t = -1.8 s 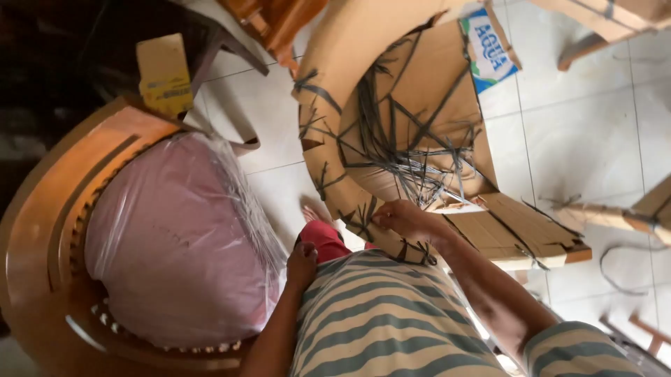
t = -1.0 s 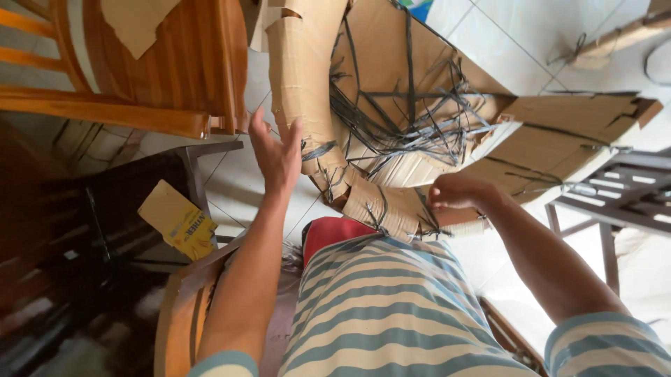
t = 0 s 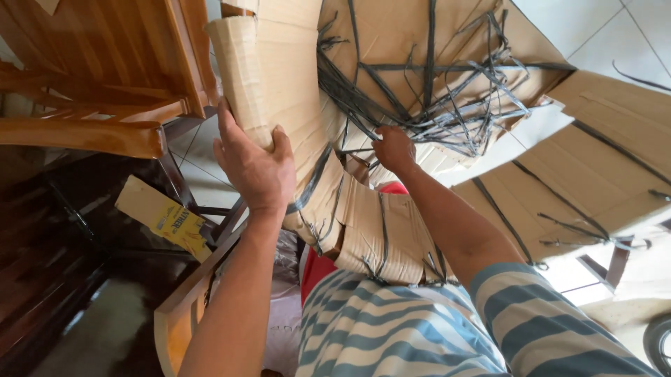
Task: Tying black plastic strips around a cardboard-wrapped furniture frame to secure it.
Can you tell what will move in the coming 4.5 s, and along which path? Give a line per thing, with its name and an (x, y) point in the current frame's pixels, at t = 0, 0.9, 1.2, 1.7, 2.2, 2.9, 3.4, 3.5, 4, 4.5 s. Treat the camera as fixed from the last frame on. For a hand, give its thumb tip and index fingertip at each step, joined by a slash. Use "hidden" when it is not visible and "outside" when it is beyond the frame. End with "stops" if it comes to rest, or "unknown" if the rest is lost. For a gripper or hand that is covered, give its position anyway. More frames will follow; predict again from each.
black plastic strip: (369, 130) (365, 120) (349, 154) (308, 212) (298, 181) (307, 165) (385, 111) (368, 100) (282, 78) (267, 96)
left hand: (276, 133)/(222, 100) (278, 136)/(230, 106) (278, 138)/(227, 109) (306, 166)/(316, 161) (312, 177)/(319, 180) (236, 106)/(260, 117) (193, 110)/(208, 110) (225, 112)/(235, 114) (293, 104)/(299, 109) (266, 81)/(279, 90)
right hand: (376, 143)/(376, 132) (387, 137)/(381, 134) (381, 164)/(373, 156) (329, 239)/(321, 235) (301, 224)/(322, 189) (365, 205)/(356, 201) (402, 127)/(395, 122) (385, 113)/(380, 110) (323, 103)/(322, 101) (328, 116)/(331, 120)

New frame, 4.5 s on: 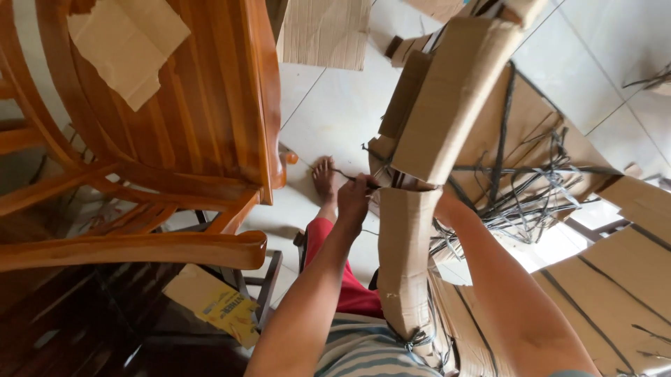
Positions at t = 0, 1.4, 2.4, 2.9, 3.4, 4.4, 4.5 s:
black plastic strip: (352, 178) (459, 238) (455, 218) (442, 226) (429, 221) (419, 239) (420, 237)
left hand: (365, 174)/(377, 183) (454, 248)/(454, 241) (449, 232)/(432, 239) (451, 236)/(432, 244) (439, 212)/(426, 229) (424, 219)/(425, 200) (420, 222)/(417, 210)
right hand: (409, 198)/(409, 200) (451, 262)/(448, 260) (467, 251)/(465, 236) (441, 235)/(454, 216) (431, 232)/(442, 230) (427, 238)/(426, 235) (431, 233)/(430, 230)

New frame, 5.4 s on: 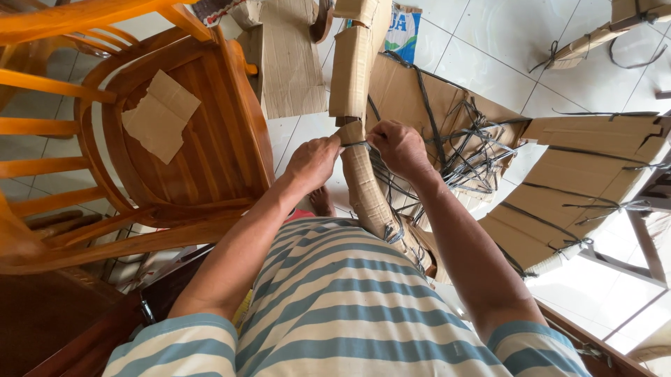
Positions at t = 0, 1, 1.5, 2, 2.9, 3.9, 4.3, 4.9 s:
black plastic strip: (354, 143) (369, 144) (363, 140) (361, 156) (352, 135) (357, 130) (351, 131) (349, 133)
left hand: (340, 150)/(336, 154) (359, 136)/(358, 141) (362, 146)/(365, 145) (360, 154)/(364, 151) (356, 137)/(351, 125) (354, 145)/(348, 113) (352, 128)/(354, 136) (348, 122)/(352, 134)
right hand: (368, 138)/(369, 138) (389, 147)/(390, 157) (377, 115)/(369, 129) (357, 129)/(359, 148) (365, 131)/(364, 141) (363, 134)/(363, 138) (361, 137)/(360, 140) (356, 139)/(359, 139)

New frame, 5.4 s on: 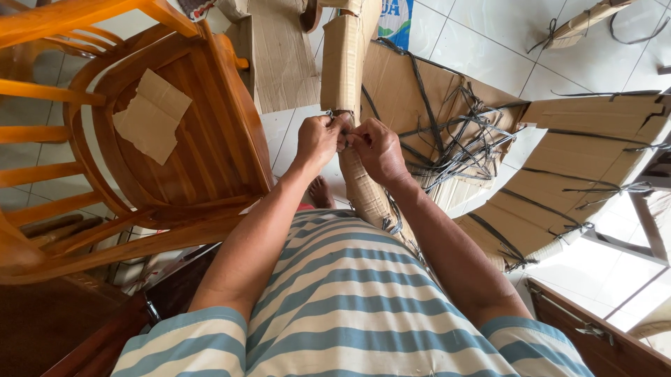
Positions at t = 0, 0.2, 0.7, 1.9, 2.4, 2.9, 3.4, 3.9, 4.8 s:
left hand: (347, 115)/(348, 131) (347, 115)/(346, 134) (349, 116)/(339, 118) (344, 143)/(343, 140) (349, 145)/(346, 141) (343, 147)/(341, 146) (339, 151)/(337, 149) (359, 140)/(324, 104) (354, 138)/(329, 103)
right hand: (347, 139)/(356, 137) (349, 138)/(351, 132) (354, 140)/(350, 137) (356, 130)/(353, 136) (354, 134)/(352, 136) (359, 129)/(360, 135) (364, 130)/(363, 136) (385, 168)/(380, 165) (416, 167)/(421, 161)

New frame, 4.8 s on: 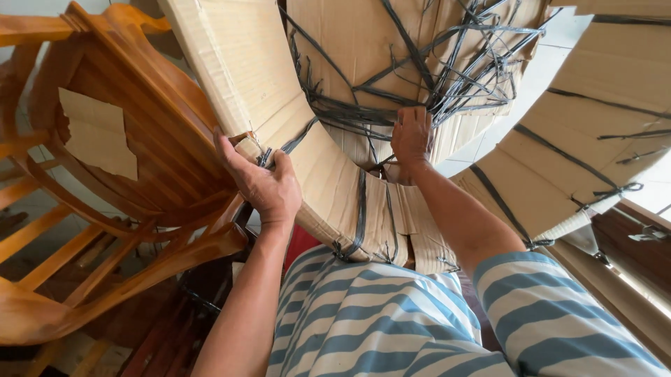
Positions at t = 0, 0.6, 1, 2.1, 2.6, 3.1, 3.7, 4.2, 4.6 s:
black plastic strip: (403, 113) (391, 99) (422, 110) (373, 180) (366, 192) (313, 199) (300, 213) (314, 210) (349, 158)
left hand: (277, 155)/(221, 132) (276, 157)/(219, 134) (275, 161)/(215, 136) (320, 150)/(336, 152) (312, 164)/(324, 160) (295, 185)/(301, 188) (287, 205)/(291, 234) (300, 221)/(292, 216) (269, 206)/(270, 211)
right hand: (396, 125)/(400, 116) (402, 102)/(404, 103) (459, 121)/(442, 126) (442, 205)/(431, 211) (451, 194)/(460, 174) (324, 204)/(325, 189) (314, 211)/(319, 211) (331, 204)/(337, 210) (381, 146)/(381, 151)

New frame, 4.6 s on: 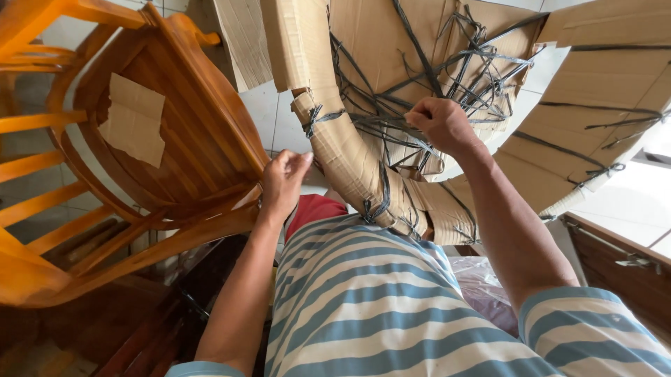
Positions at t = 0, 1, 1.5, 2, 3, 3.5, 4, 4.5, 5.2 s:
black plastic strip: (384, 121) (382, 155) (383, 157) (305, 176) (342, 173) (343, 163) (320, 173) (327, 166) (339, 169)
left hand: (311, 156)/(308, 165) (330, 164)/(335, 168) (319, 164)/(327, 169) (282, 184)/(296, 184) (345, 177)/(330, 183) (342, 164)/(343, 168) (339, 169)/(340, 174) (342, 165)/(343, 183) (332, 169)/(338, 164)
right hand: (409, 116)/(409, 122) (363, 137)/(364, 142) (363, 143)/(366, 145) (404, 126)/(405, 135) (335, 189)/(341, 191) (342, 164)/(341, 159) (313, 180)/(301, 165) (341, 162)/(344, 159) (348, 154)/(355, 161)

